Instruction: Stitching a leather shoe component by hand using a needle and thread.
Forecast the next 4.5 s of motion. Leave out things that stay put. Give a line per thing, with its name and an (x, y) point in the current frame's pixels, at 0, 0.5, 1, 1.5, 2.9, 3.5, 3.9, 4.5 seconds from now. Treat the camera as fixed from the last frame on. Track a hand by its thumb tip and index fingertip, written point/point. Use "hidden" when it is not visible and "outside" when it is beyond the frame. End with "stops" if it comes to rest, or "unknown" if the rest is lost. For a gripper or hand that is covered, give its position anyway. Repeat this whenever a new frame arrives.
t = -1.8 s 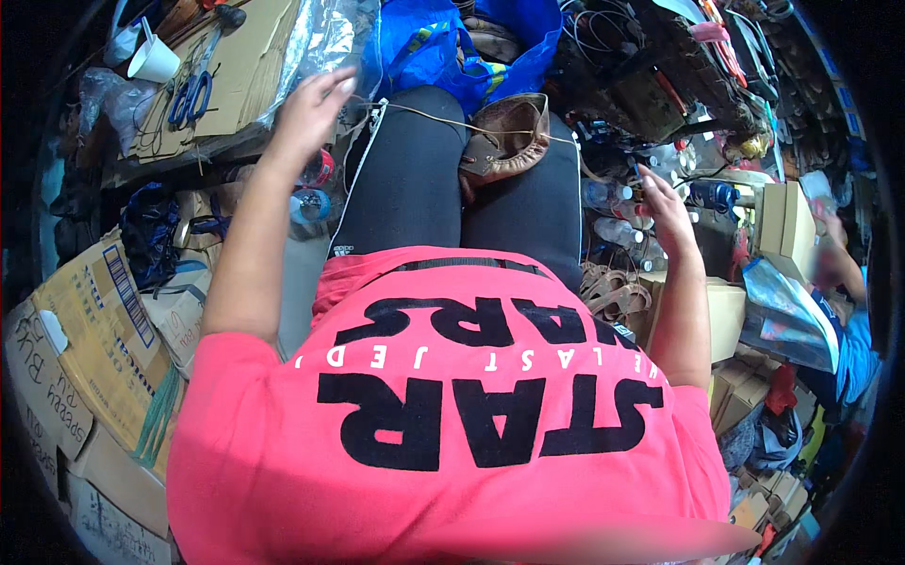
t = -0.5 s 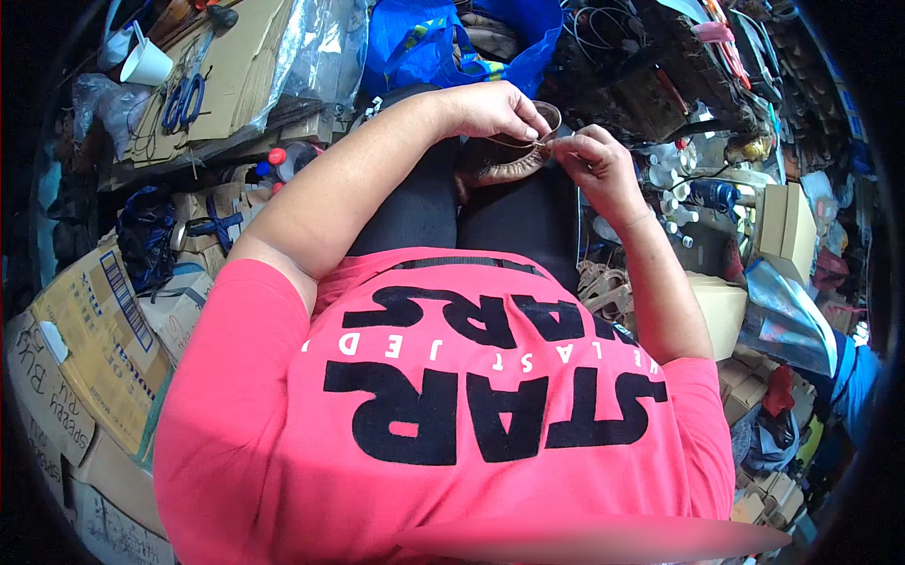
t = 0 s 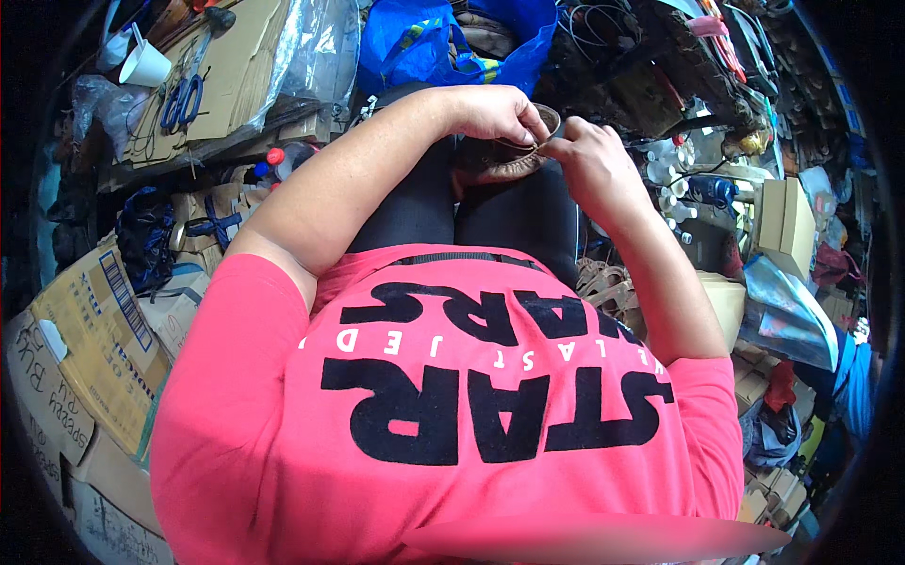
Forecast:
brown leather shoe upper: (503, 158) (514, 146) (500, 136) (500, 136) (513, 141) (507, 173) (501, 164) (507, 163)
tan stitching thread: (534, 147) (549, 143) (519, 112) (513, 116) (547, 168) (548, 166) (549, 160) (548, 157)
metal sewing needle: (550, 142) (555, 146) (578, 131) (579, 150) (645, 205) (554, 178) (582, 184) (555, 160)
left hand: (529, 146)/(546, 142) (521, 134)/(515, 111) (453, 41)/(464, 55) (405, 55)/(410, 69) (520, 160)/(510, 144) (555, 158)/(546, 144) (552, 146)/(543, 137) (536, 149)/(554, 148)
right hand: (570, 158)/(551, 151) (561, 141)/(554, 141) (636, 112)/(612, 108) (625, 137)/(610, 155) (649, 204)/(647, 206) (556, 183)/(572, 193) (586, 198)/(606, 220) (577, 177)/(568, 163)

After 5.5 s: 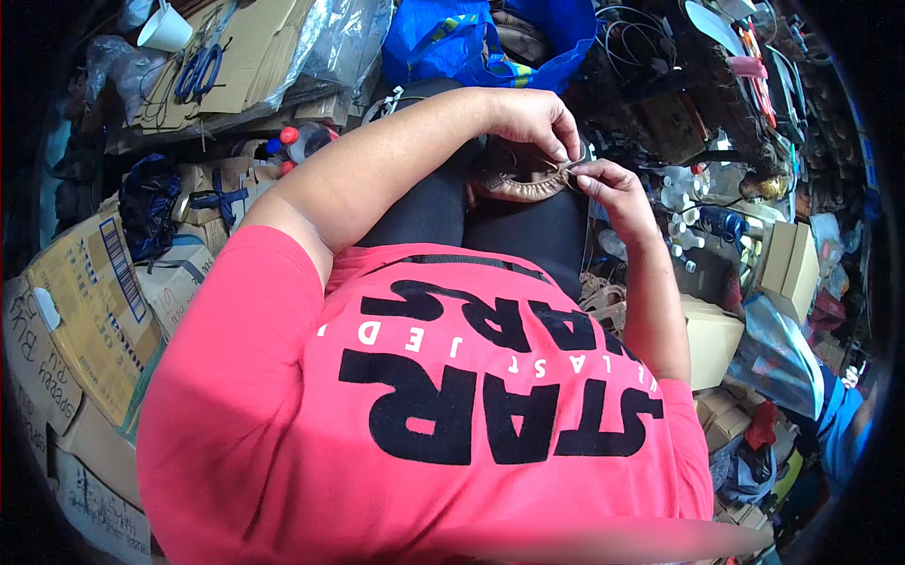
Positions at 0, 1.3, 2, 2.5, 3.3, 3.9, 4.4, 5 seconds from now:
brown leather shoe upper: (518, 168) (528, 163) (548, 173) (527, 156) (531, 150) (535, 160) stops
tan stitching thread: (561, 169) (536, 145) (560, 157) (497, 140) (533, 149) (559, 155) stops
left hand: (563, 164)/(573, 162) (491, 164)/(496, 158) (550, 160)/(555, 150) (423, 103)/(408, 104) (484, 152)/(496, 146) (533, 148)/(547, 144) (531, 148)/(547, 146) (529, 151)/(547, 154)
right hand: (579, 184)/(574, 172) (568, 167)/(569, 151) (567, 152)/(571, 164) (574, 151)/(568, 160) (566, 161)/(574, 158) (595, 181)/(575, 162) stops

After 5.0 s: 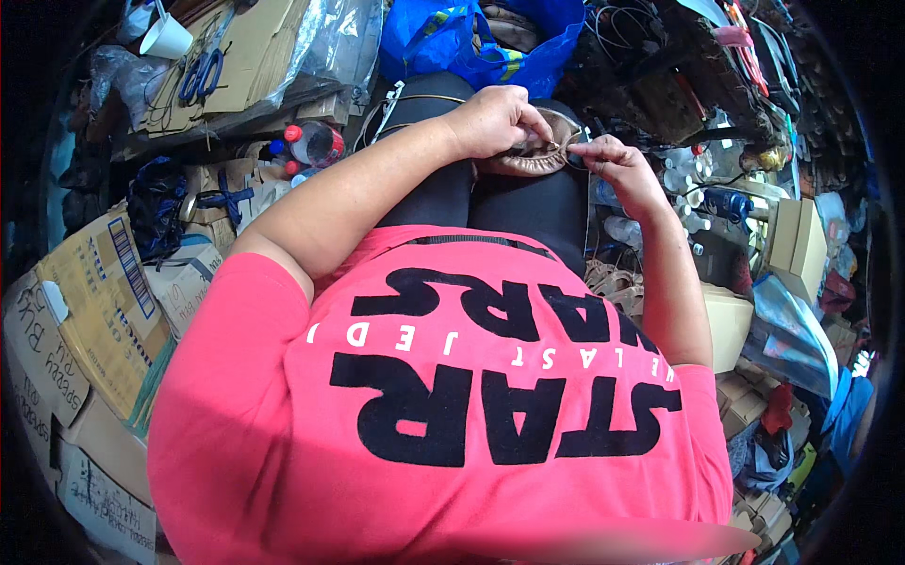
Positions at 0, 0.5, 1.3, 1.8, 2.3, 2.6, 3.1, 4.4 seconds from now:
tan stitching thread: (559, 145) (562, 146) (555, 145) (555, 147) (556, 145) (554, 141) (558, 142) (582, 150)
metal sewing needle: (566, 150) (563, 153) (561, 153) (561, 153) (561, 151) (566, 149) (569, 149) (600, 152)
left hand: (526, 138)/(544, 140) (534, 138)/(548, 140) (522, 137)/(534, 132) (526, 139)/(542, 137) (536, 147)/(551, 139) (534, 142)/(546, 132) (534, 136)/(541, 128) (547, 140)/(548, 135)
right hand: (587, 165)/(571, 150) (584, 167)/(569, 151) (587, 170)/(570, 153) (587, 169)/(570, 152) (580, 169)/(567, 152) (576, 162)/(566, 142) (578, 161)/(567, 141) (611, 157)/(612, 158)

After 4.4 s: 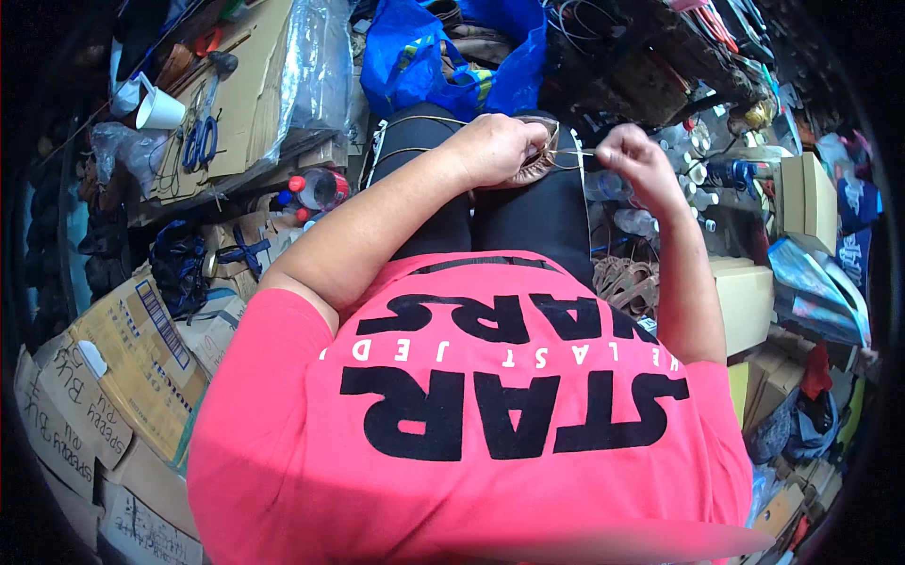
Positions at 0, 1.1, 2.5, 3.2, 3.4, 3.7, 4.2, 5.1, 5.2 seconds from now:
brown leather shoe upper: (529, 160) hidden (510, 146) (510, 155) (510, 158) (509, 157) (510, 164) (500, 149) (500, 149)
tan stitching thread: (568, 153) (559, 129) (495, 138) (554, 141) (554, 143) (551, 144) (541, 152) (545, 136) (540, 139)
metal sewing needle: (587, 151) hidden (602, 164) (558, 128) (555, 134) (551, 139) hidden hidden hidden
left hand: (532, 150)/(533, 145) (551, 157)/(545, 173) (399, 137)/(399, 130) (539, 134)/(534, 116) (541, 138)/(533, 128) (541, 138)/(539, 134) (534, 150)/(546, 142) (472, 63)/(494, 90) (468, 59)/(472, 95)
right hand: (598, 154)/(600, 154) (602, 86)/(580, 102) (615, 168)/(619, 180) (575, 130)/(568, 123) (571, 135)/(565, 128) (563, 149)/(558, 140) (571, 156)/(563, 154) (619, 100)/(603, 110) (617, 101)/(614, 128)

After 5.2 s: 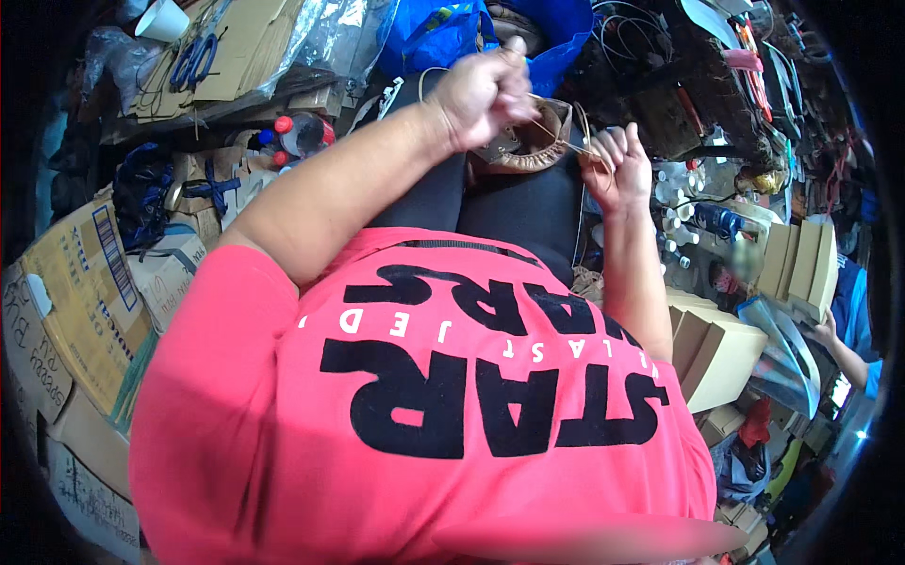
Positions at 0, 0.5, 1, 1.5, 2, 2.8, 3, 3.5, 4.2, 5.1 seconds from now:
brown leather shoe upper: (523, 141) (523, 141) (531, 163) (519, 172) (518, 165) (519, 164) (520, 165) (521, 160) (526, 161) (530, 169)
tan stitching thread: (556, 138) (517, 119) (496, 115) (554, 172) (557, 182) (554, 164) (558, 165) (542, 157) (549, 161) (556, 165)
metal sewing needle: hidden hidden hidden (557, 182) (604, 173) (562, 168) stops
left hand: (511, 38)/(505, 76) (478, 128)/(479, 98) (507, 189)/(513, 172) (564, 160)/(559, 141) (561, 151)/(557, 147) (554, 155)/(567, 154) (554, 159)/(566, 157) (517, 123)/(551, 122) (517, 149)/(534, 147) (530, 155)/(548, 157)
right hand: (638, 123)/(629, 149) (625, 163)/(633, 135) (554, 150)/(559, 157) (559, 185)/(574, 205) (605, 207)/(602, 213) (578, 188)/(570, 171) (581, 182)/(570, 168) (571, 186)/(568, 170) stops

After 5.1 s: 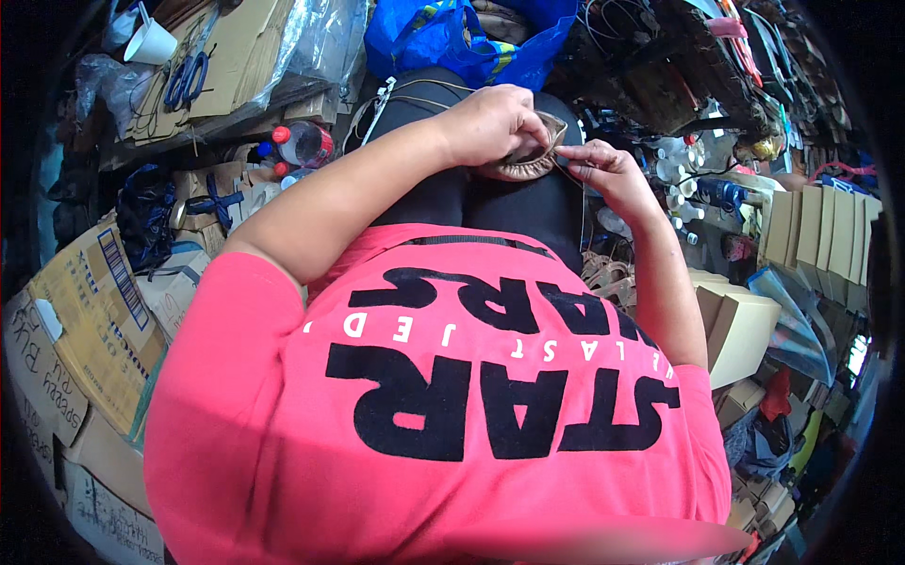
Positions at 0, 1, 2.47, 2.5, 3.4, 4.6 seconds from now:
brown leather shoe upper: (526, 155) (525, 147) (508, 133) (508, 133) (508, 133) (512, 144)
tan stitching thread: (552, 150) (551, 141) (516, 123) (501, 117) (504, 116) (549, 132)
metal sewing needle: (557, 153) (568, 145) (572, 154) (610, 167) (656, 177) (556, 130)
left hand: (525, 142)/(543, 142) (523, 135)/(523, 130) (450, 132)/(446, 130) (387, 108)/(390, 103) (332, 92)/(335, 97) (542, 129)/(548, 126)
right hand: (572, 170)/(560, 152) (577, 153)/(577, 149) (594, 164)/(587, 153) (619, 178)/(615, 166) (659, 178)/(651, 180) (574, 143)/(567, 132)

